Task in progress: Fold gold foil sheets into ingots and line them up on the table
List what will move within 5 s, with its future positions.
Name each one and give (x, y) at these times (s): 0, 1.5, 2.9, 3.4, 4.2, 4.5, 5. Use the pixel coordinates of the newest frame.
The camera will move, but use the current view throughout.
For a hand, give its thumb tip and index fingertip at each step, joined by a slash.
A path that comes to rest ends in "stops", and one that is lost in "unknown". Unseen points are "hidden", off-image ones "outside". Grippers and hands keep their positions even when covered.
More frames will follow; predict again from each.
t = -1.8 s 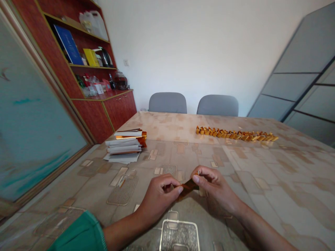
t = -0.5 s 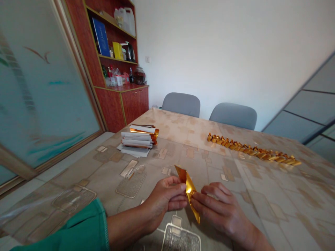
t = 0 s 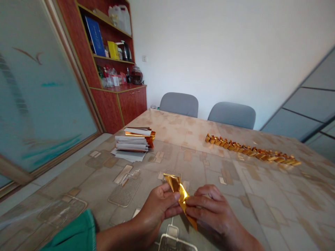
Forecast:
gold foil sheet: (182, 195) (179, 187) (181, 189) (182, 188) (182, 191) (179, 193) (181, 189)
left hand: (186, 193)/(184, 189) (188, 197)/(193, 199) (188, 192)/(185, 191) (187, 192)/(184, 186) (186, 194)/(183, 190) (182, 195)/(181, 197) (188, 193)/(185, 191)
right hand: (191, 215)/(184, 210) (187, 201)/(179, 200) (189, 194)/(190, 200) (195, 189)/(191, 193) (190, 198)/(191, 204) (192, 198)/(190, 207) (188, 195)/(190, 201)

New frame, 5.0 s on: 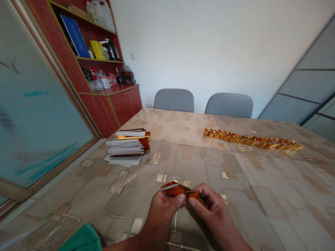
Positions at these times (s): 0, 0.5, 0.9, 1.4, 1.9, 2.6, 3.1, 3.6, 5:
gold foil sheet: (182, 191) (182, 191) (184, 191) (191, 184) (191, 192) (191, 192) (182, 187) (190, 201) (188, 198)
left hand: (188, 196)/(186, 192) (188, 196)/(182, 189) (188, 196)/(180, 184) (185, 190)/(181, 179) (193, 201)/(193, 200) (191, 201)/(191, 199) (181, 179)/(177, 181) (188, 196)/(186, 199) (188, 195)/(181, 201)
right hand: (189, 198)/(192, 203) (193, 195)/(198, 203) (184, 204)/(194, 203) (195, 195)/(199, 195) (193, 203)/(194, 190) (200, 188)/(193, 176) (203, 191)/(200, 177) (197, 213)/(192, 204) (188, 216)/(183, 212)

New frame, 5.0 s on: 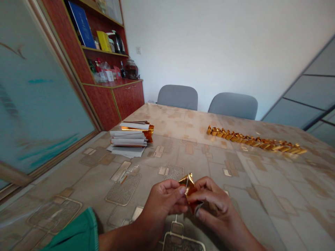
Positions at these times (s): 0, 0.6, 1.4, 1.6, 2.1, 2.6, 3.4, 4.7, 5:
gold foil sheet: (191, 190) (190, 188) (195, 196) (193, 191) stops
left hand: (192, 187)/(184, 193) (193, 189)/(185, 196) (198, 202)/(196, 206) (196, 197)/(192, 202) (197, 198)/(194, 201) (198, 197)/(192, 199) (196, 195)/(190, 197) (193, 197)/(190, 201) (194, 195)/(189, 200)
right hand: (190, 207)/(186, 203) (192, 202)/(193, 209) (188, 205)/(202, 214) (191, 203)/(201, 210) (192, 200)/(198, 209) (193, 195)/(197, 205) (198, 196)/(200, 200) (197, 198)/(201, 208) (198, 198)/(199, 205)

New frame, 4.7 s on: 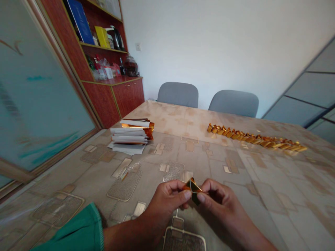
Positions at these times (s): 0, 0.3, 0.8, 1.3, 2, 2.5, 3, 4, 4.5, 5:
gold foil sheet: (193, 190) (192, 189) (192, 189) (194, 193) (192, 190) (193, 185) (199, 190) (201, 204) (199, 210) (198, 206)
left hand: (194, 193)/(191, 197) (195, 191)/(189, 196) (195, 192)/(189, 196) (200, 201)/(191, 208) (195, 189)/(186, 198) (192, 185)/(185, 190) (197, 191)/(189, 193) (199, 198)/(193, 204) (199, 198)/(197, 206) (193, 196)/(194, 196)
right hand: (197, 195)/(202, 204) (199, 194)/(199, 201) (197, 195)/(198, 202) (194, 196)/(197, 203) (197, 194)/(199, 203) (198, 190)/(201, 198) (193, 193)/(196, 200) (202, 193)/(201, 209) (210, 200)/(198, 216) (202, 196)/(202, 210)

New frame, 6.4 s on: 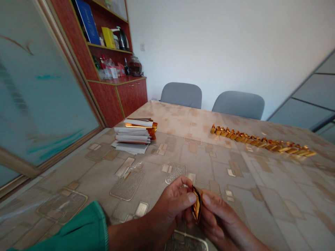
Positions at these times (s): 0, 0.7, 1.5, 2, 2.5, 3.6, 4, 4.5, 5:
gold foil sheet: (197, 204) (195, 203) (194, 201) (204, 190) (199, 190) (198, 200) (198, 196) (202, 200) (198, 196)
left hand: (199, 196)/(192, 194) (204, 205)/(196, 192) (200, 199)/(194, 189) (201, 204)/(203, 197) unknown
right hand: (204, 194)/(211, 226) (202, 197)/(206, 216) (200, 197)/(195, 203) (208, 200)/(203, 203) (214, 205)/(210, 225) (207, 200)/(196, 201) (205, 198)/(203, 211) (206, 193)/(205, 208) (202, 192)/(211, 191)

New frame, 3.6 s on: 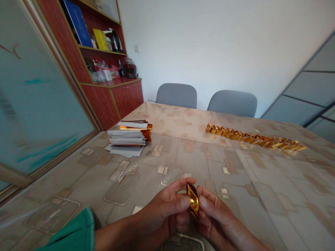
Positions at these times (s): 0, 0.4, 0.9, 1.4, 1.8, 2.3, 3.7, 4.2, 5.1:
gold foil sheet: (193, 200) (192, 195) (197, 199) (194, 195) (189, 194) (192, 201) (189, 198) (199, 195) (198, 200)
left hand: (190, 197)/(195, 183) (195, 203)/(197, 192) (194, 196)/(196, 190) (195, 207)/(200, 200) (192, 204)/(195, 196) (195, 218)/(201, 207) (198, 210)/(204, 207) (195, 195)/(197, 194) (196, 199)/(187, 196)
right hand: (201, 200)/(191, 201) (199, 197)/(198, 211) (201, 192)/(200, 208) (197, 192)/(206, 189) (202, 198)/(195, 193) (199, 199)/(209, 210) (194, 205)/(197, 215) (204, 188)/(203, 192) (196, 195)/(201, 197)

